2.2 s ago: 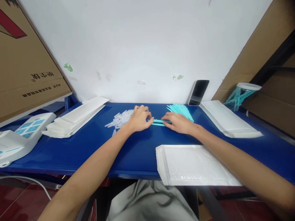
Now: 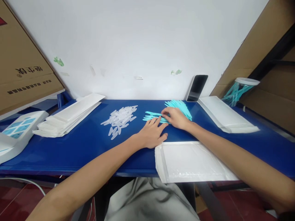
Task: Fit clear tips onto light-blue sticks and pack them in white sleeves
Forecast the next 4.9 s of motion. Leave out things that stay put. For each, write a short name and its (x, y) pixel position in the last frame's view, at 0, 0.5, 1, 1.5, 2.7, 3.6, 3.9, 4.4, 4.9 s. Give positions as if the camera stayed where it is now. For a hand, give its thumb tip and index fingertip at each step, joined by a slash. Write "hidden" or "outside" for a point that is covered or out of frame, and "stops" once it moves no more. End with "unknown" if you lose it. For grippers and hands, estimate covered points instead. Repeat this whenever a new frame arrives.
left hand: (167, 135)/(167, 126) (167, 135)/(167, 125) (166, 133)/(167, 127) (168, 134)/(167, 125) (143, 111)/(143, 111) (144, 111)/(144, 113) (145, 110)/(146, 111) (166, 121)/(161, 114) (165, 123)/(161, 117)
right hand: (163, 115)/(161, 116) (164, 114)/(161, 116) (163, 116)/(159, 118) (164, 116)/(156, 117) (162, 121)/(154, 121) (162, 120)/(155, 119) (163, 116)/(157, 115) (175, 110)/(174, 110) (173, 111)/(172, 112)

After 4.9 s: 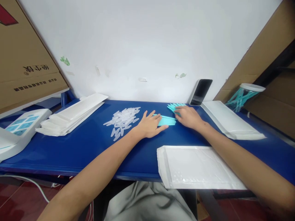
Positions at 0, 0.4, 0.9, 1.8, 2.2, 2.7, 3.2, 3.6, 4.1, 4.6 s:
left hand: (169, 126)/(164, 119) (165, 129)/(163, 121) (161, 127)/(162, 121) (164, 133)/(162, 121) (164, 134)/(162, 121) (162, 131)/(163, 122) (149, 114)/(149, 113) (151, 115)/(151, 112) (163, 127)/(162, 119) (161, 126)/(159, 120)
right hand: (176, 114)/(174, 115) (174, 116)/(167, 113) (172, 117)/(168, 115) (166, 121)/(160, 119) (165, 122)/(159, 118) (172, 115)/(167, 116) (167, 120)/(161, 118) (164, 121)/(159, 116) stops

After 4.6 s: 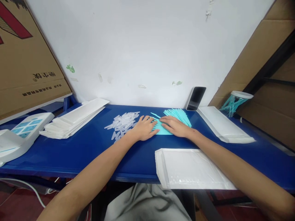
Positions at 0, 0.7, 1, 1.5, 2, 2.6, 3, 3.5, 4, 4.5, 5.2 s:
small bunch of light-blue sticks: (160, 126) (160, 125) (160, 125) (155, 125) (154, 125) (154, 126) (154, 126) (154, 126) (155, 124) stops
left hand: (159, 130)/(158, 124) (159, 133)/(158, 122) (158, 129)/(156, 119) (145, 113)/(145, 118) (146, 116)/(146, 120) (146, 117)/(146, 121) (146, 117)/(145, 123) (147, 118)/(145, 124) (139, 112)/(137, 117) (131, 116)/(131, 118) (136, 123)/(138, 123)
right hand: (162, 125)/(157, 122) (165, 122)/(159, 122) (166, 120)/(159, 118) (159, 128)/(153, 119) (159, 129)/(153, 123) (159, 127)/(154, 124) (159, 129)/(155, 126) (160, 127)/(157, 122) (160, 126)/(158, 120) (160, 126)/(159, 127) (158, 135)/(158, 136)

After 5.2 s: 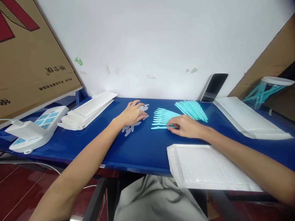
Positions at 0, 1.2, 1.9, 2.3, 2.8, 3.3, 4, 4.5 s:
white padded mailer: (212, 167) (212, 180) stops
light-blue plastic stick: (165, 128) (165, 122) (168, 115) (168, 114) (168, 121) (168, 122) (168, 128) (169, 132)
clear plastic tip: hidden (151, 111) (156, 113) (158, 113) (158, 122) (158, 122) (157, 124) (158, 133)
left hand: (145, 116)/(147, 116) (152, 108)/(153, 108) (156, 114)/(154, 114) (157, 114)/(155, 115) (159, 126)/(157, 115) (156, 125)/(153, 118) (145, 115)/(146, 115) (149, 112)/(153, 111)
right hand: (169, 128)/(168, 129) (169, 122)/(166, 123) (172, 117)/(168, 115) (172, 116)/(168, 115) (170, 122)/(166, 121) (169, 122)/(167, 123) (169, 125)/(170, 125) (170, 122)/(172, 123)

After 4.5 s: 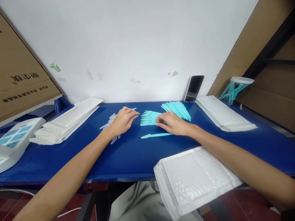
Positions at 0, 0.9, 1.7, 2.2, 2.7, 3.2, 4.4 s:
light-blue plastic stick: (154, 125) (155, 118) (156, 118) (155, 122) (154, 127) (155, 133) (155, 133)
clear plastic tip: hidden (140, 118) (144, 119) (144, 123) (143, 129) (142, 135) (142, 135)
left hand: (136, 117)/(140, 115) (141, 119)/(142, 120) (145, 120)/(147, 114) (144, 120)/(145, 121) (137, 117)/(138, 118) (129, 118)/(130, 116) (132, 121)/(134, 121)
right hand: (157, 124)/(159, 126) (159, 120)/(158, 121) (156, 122)/(154, 122) (154, 123)/(153, 124) (154, 127)/(155, 130) (158, 123)/(157, 124) (156, 125)/(157, 126)

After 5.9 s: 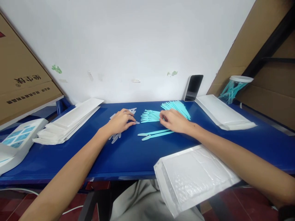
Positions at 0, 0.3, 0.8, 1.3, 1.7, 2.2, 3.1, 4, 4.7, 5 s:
light-blue plastic stick: (156, 115) (155, 114) (154, 115) (154, 117) (154, 118) (153, 125) (155, 127) stops
clear plastic tip: (146, 139) (146, 139) (146, 139) (146, 139) (146, 139) (146, 139) (146, 139) (148, 137) (145, 133) (145, 133)
clear plastic tip: (136, 123) (137, 122) (137, 116) (140, 117) (143, 119) (143, 129) (146, 127) (143, 129) stops
left hand: (135, 123)/(136, 123) (137, 121)/(134, 122) (136, 115)/(135, 116) (141, 118)/(140, 118) (144, 120)/(143, 120) (140, 118)/(142, 119) (145, 137)/(143, 136) (150, 141)/(148, 129) (145, 127)/(145, 124) (135, 120)/(135, 118)
right hand: (162, 119)/(162, 121) (161, 115)/(160, 118) (159, 117)/(158, 119) (157, 119)/(156, 121) (157, 119)/(156, 121) (159, 124)/(159, 127) (157, 131)/(158, 131) (156, 137)/(152, 128) (157, 122)/(155, 122) (157, 124)/(155, 123)

